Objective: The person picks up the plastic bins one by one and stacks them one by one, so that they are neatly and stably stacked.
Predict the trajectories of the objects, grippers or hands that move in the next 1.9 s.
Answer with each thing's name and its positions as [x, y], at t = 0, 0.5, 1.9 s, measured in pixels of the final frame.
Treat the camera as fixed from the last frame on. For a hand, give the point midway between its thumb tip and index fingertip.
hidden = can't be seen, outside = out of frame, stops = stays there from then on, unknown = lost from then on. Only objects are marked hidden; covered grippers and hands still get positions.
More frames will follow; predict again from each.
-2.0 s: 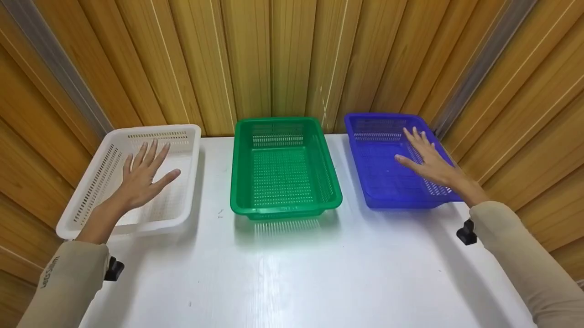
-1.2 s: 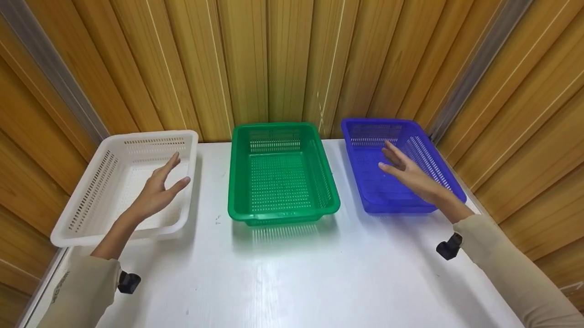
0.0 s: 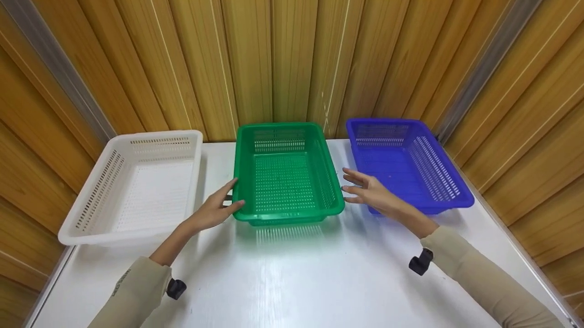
left hand: [244, 192] [245, 190] [234, 184]

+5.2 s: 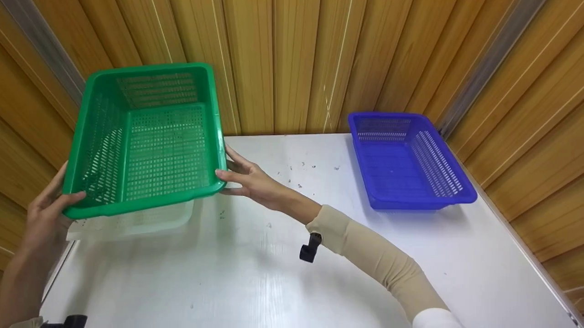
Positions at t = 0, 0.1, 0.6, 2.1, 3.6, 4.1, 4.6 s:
green plastic basket: [151, 141] [148, 141] [143, 147] [130, 161] [143, 181] [145, 181] [157, 178]
white plastic basket: [140, 187] [140, 187] [140, 187] [140, 187] [140, 187] [145, 188] [157, 184]
left hand: [84, 181] [82, 180] [67, 190] [57, 195] [84, 212] [88, 217] unknown
right hand: [225, 160] [222, 160] [211, 166] [189, 177] [190, 201] [191, 199] [211, 194]

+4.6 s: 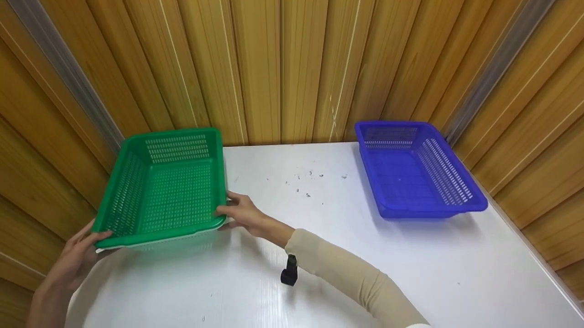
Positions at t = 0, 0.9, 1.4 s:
green plastic basket: [168, 189] [217, 175] [254, 170]
white plastic basket: [169, 195] [218, 182] [255, 177]
right hand: [221, 205] [274, 193] [308, 188]

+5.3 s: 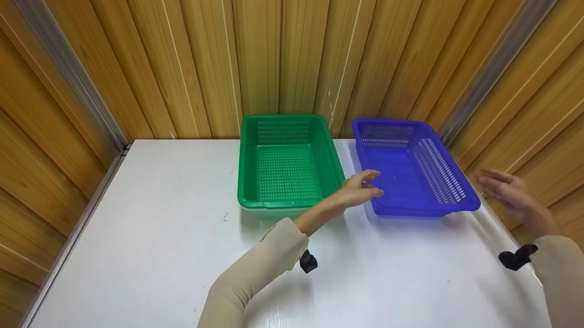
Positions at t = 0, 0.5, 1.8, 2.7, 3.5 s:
blue plastic basket: [411, 168] hidden [414, 171] [428, 147] [414, 136]
left hand: [389, 187] [392, 186] [377, 191] [387, 168] [366, 147]

